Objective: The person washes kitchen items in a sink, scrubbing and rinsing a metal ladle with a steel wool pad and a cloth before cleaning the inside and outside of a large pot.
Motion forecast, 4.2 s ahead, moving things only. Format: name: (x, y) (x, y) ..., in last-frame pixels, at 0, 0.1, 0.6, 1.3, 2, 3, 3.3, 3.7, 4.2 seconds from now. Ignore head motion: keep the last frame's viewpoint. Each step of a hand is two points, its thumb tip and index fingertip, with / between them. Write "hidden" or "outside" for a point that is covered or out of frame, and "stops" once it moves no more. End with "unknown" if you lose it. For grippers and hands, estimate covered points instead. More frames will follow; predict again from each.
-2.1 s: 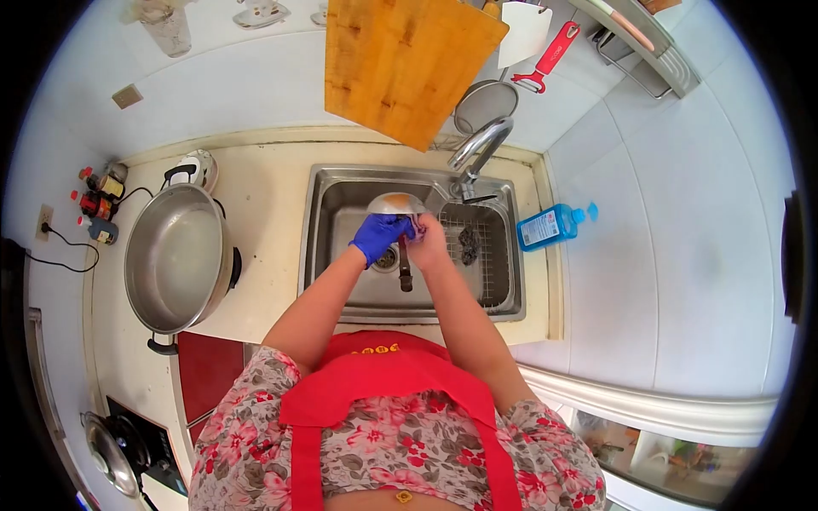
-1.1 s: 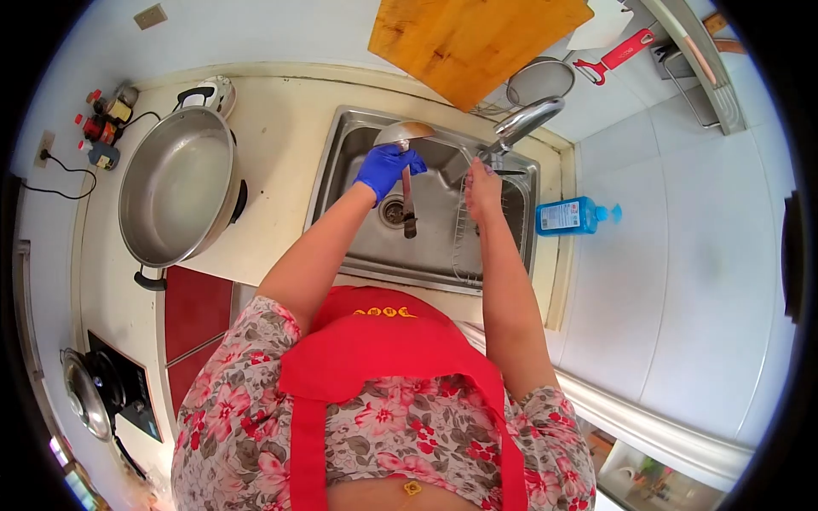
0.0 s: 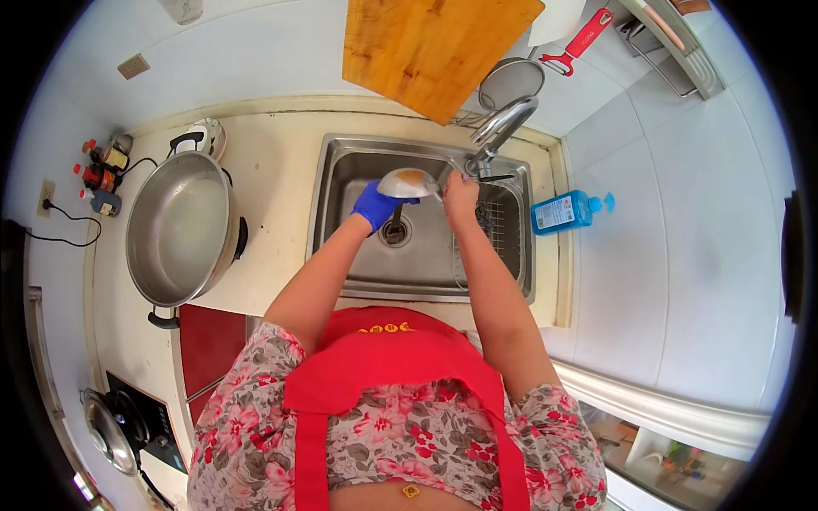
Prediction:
metal ladle with dark handle: (404, 194) (410, 195) (413, 191) (402, 214) (390, 238) (475, 205) (485, 185) (500, 201) (513, 166)
pink cloth: (463, 186) (465, 186) (474, 182) (413, 225) (411, 187) (534, 164) (518, 194) (533, 151) (465, 184)
left hand: (402, 193)/(406, 193) (401, 199)/(402, 190) (404, 196)/(405, 190) (424, 227)/(434, 208) (426, 187)/(431, 169) (450, 255)/(431, 275) (466, 231)/(451, 252) (487, 241)/(469, 261) (482, 236)/(474, 242)
right hand: (452, 171)/(452, 184) (452, 172)/(452, 184) (460, 174)/(459, 187) (407, 218)/(405, 193) (411, 174)/(399, 153) (541, 147)/(548, 149) (538, 180)/(542, 174) (535, 154)/(536, 135) (490, 186)/(505, 165)

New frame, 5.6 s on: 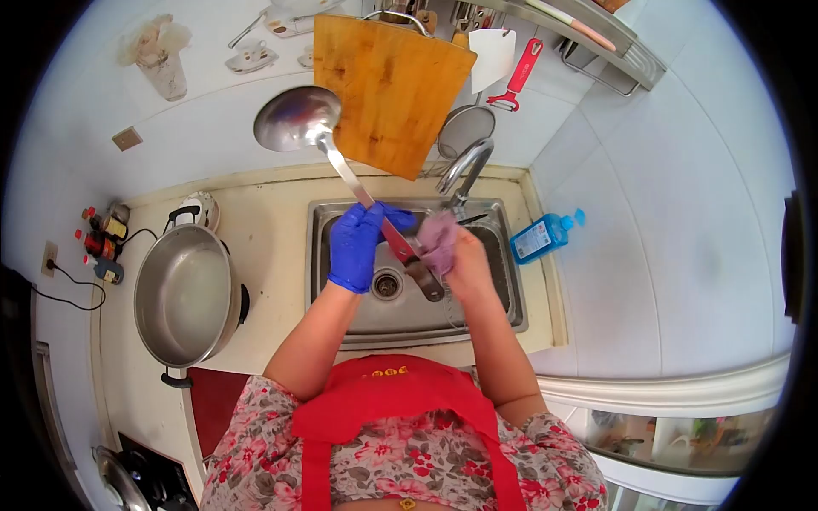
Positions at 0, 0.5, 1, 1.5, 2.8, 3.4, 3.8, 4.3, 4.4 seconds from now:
metal ladle with dark handle: (354, 185) (343, 186) (333, 195) (313, 203) (347, 234) (360, 245) (373, 244) (363, 246) (368, 249)
pink cloth: (437, 239) (396, 275) (410, 291) (451, 274) (394, 256) (506, 267) (520, 215) (510, 196) (499, 227)
left hand: (384, 213)/(398, 216) (362, 203)/(374, 202) (347, 203)/(362, 200) (323, 202)/(338, 195) (351, 237)/(364, 241) (362, 241)/(377, 241) (377, 246)/(394, 249) stops
right hand: (436, 236)/(420, 233) (400, 271)/(403, 242) (418, 285)/(409, 268) (464, 273)/(454, 261) (400, 274)/(388, 275) (513, 267)/(506, 259) (522, 216)/(524, 211) (515, 198)/(517, 207) (507, 220)/(510, 228)

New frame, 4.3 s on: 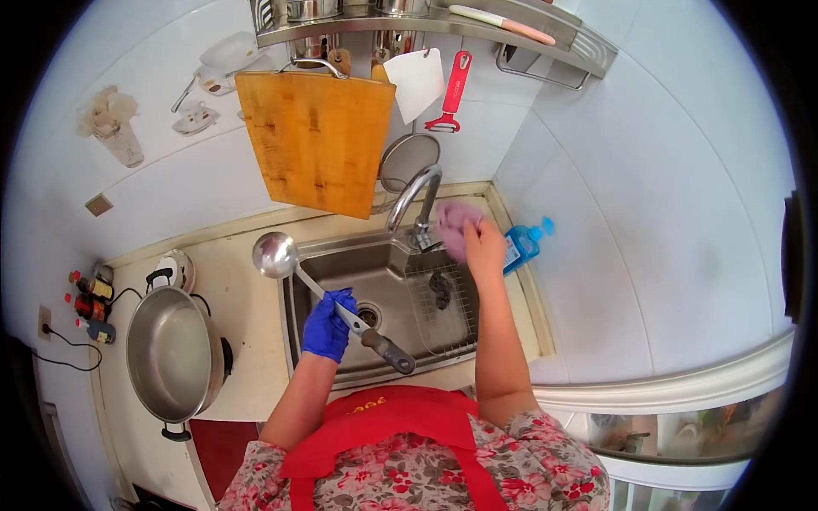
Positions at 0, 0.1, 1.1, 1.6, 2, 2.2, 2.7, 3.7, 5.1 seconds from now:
metal ladle with dark handle: (322, 295) (327, 297) (428, 292) (451, 271) (419, 239) (403, 221) (345, 169) (349, 152) (383, 142)
pink cloth: (458, 226) (454, 258) (440, 329) stops
wooden cutting board: (317, 141) (317, 141) (317, 141) (316, 138) (306, 155) (298, 158) (291, 159) (303, 157) (323, 140)
left hand: (328, 295)/(344, 291) (332, 297)/(348, 292) (357, 274)/(375, 288) (332, 214)/(356, 215) (305, 233)/(325, 227) (289, 240)/(307, 235) (280, 244)/(298, 235) (295, 240)/(316, 233) (345, 217)/(350, 223)
right hand: (467, 225)/(472, 232) (464, 247)/(469, 253) (423, 272)/(414, 274) (462, 245)/(446, 249) (426, 200)/(411, 211) (407, 181)/(393, 193) (340, 123)/(327, 140) (352, 103)/(335, 113) (378, 136)/(373, 134)

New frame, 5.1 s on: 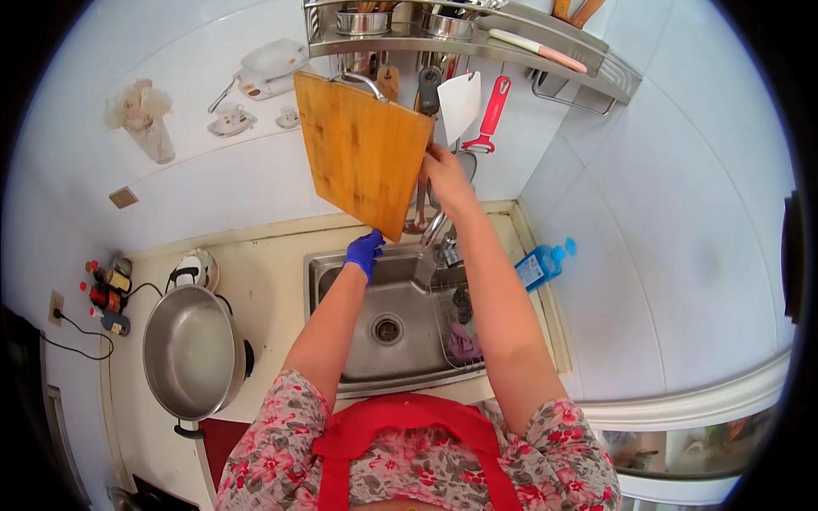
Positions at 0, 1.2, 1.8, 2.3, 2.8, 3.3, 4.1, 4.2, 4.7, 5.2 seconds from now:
large steel pot with black handles: (194, 353) (194, 353) (194, 353) (193, 361) (209, 362) (261, 356) (372, 347) (374, 344) (371, 343) (376, 317)
left hand: (379, 230)/(382, 235) (272, 360)/(275, 356) (193, 418)/(190, 407) (163, 421)/(157, 408) (150, 409)/(144, 400) (149, 359)/(153, 339) (365, 247)/(361, 246) (375, 242)/(371, 238) (345, 250)/(340, 245) (291, 303)/(292, 292)
right hand: (420, 153)/(414, 151) (314, 351)/(309, 350) (230, 354)/(234, 328) (202, 328)/(193, 310) (226, 296)/(223, 281) (338, 310)/(334, 299) (406, 346)/(400, 342) (403, 350)/(396, 347) (405, 336)/(397, 328) (449, 294)/(447, 283)

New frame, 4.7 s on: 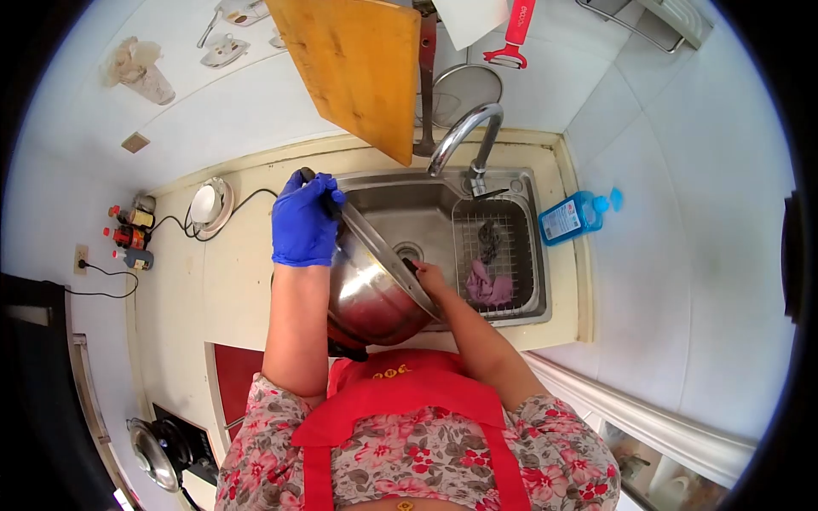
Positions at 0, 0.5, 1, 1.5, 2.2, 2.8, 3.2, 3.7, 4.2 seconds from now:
large steel pot with black handles: (371, 278) (374, 252) (377, 248) (388, 251) (388, 245) (388, 245) (388, 245) (384, 246) (375, 247)
steel wool pad: (487, 241) (487, 241) (487, 241) (487, 241) (487, 241) (486, 239) (485, 238) (425, 250) (407, 249)
left hand: (319, 179)/(315, 173) (274, 236)/(278, 223) (300, 255)/(300, 243) (322, 264)/(318, 262) (371, 232)/(378, 232) (394, 221)/(400, 218) (410, 232)/(409, 233) (346, 262)/(347, 254) (315, 268)/(300, 253)
right hand: (418, 271)/(411, 261) (467, 232)/(466, 218) (469, 225)/(481, 209) (467, 232)/(478, 223) (493, 187)/(482, 193) (475, 212)/(475, 213) (486, 244)/(492, 232) (431, 251)/(428, 239) (410, 264)/(408, 251)

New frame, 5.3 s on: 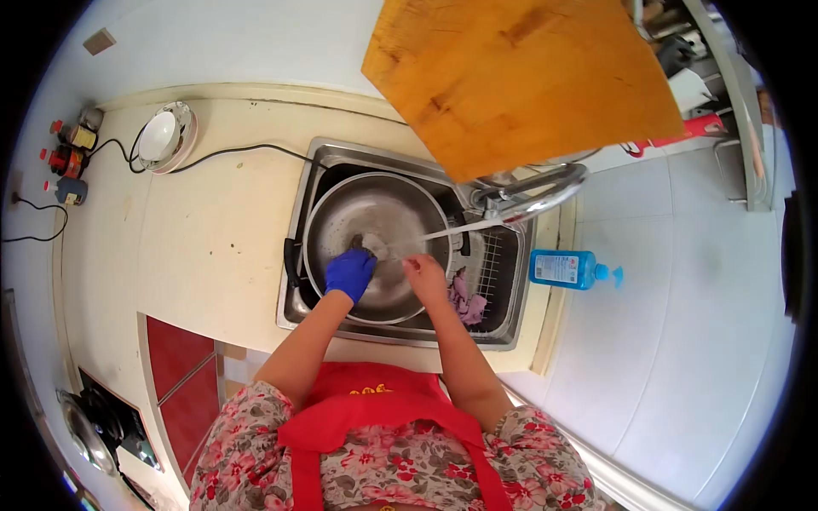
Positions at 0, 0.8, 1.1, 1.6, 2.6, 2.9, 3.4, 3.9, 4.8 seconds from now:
large steel pot with black handles: (377, 248) (387, 250) (378, 246) (372, 243) (362, 242) (359, 243) (356, 246) (356, 254) (362, 259)
steel wool pad: (360, 249) (368, 261) (359, 233) (350, 209) (330, 261) (331, 242) (359, 236) (420, 208) (408, 295)
left hand: (366, 261)/(368, 260) (321, 257)/(324, 245) (295, 254)/(285, 235) (291, 255)/(285, 235) (290, 259)/(281, 237) stops
right hand: (406, 265)/(412, 263) (402, 255)/(402, 241) (354, 259)/(353, 244) (341, 229)/(337, 212) (328, 269)/(325, 255) (337, 255)/(329, 246) (369, 244)/(366, 236) (423, 220)/(423, 216) (407, 305)/(405, 294)

